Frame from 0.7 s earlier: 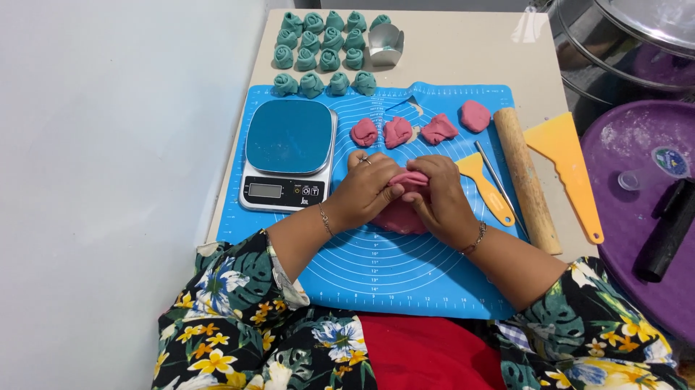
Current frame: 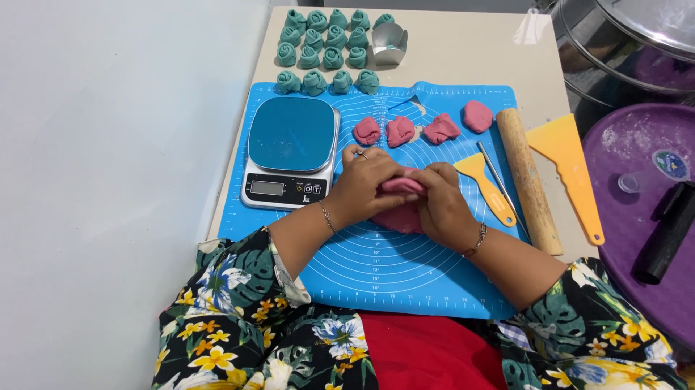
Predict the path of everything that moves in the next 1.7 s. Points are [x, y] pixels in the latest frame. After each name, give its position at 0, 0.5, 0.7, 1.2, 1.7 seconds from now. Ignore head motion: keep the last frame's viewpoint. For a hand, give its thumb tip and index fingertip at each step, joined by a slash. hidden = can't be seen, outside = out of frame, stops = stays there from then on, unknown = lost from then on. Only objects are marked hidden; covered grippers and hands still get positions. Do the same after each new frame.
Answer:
left hand: [415, 200]/[406, 176] [406, 185]/[398, 183] [405, 191]/[401, 185] [410, 200]/[404, 182] [402, 177]/[391, 180]
right hand: [417, 188]/[408, 177] [412, 189]/[408, 166] [416, 187]/[408, 168] [416, 183]/[408, 175] [403, 191]/[404, 159]

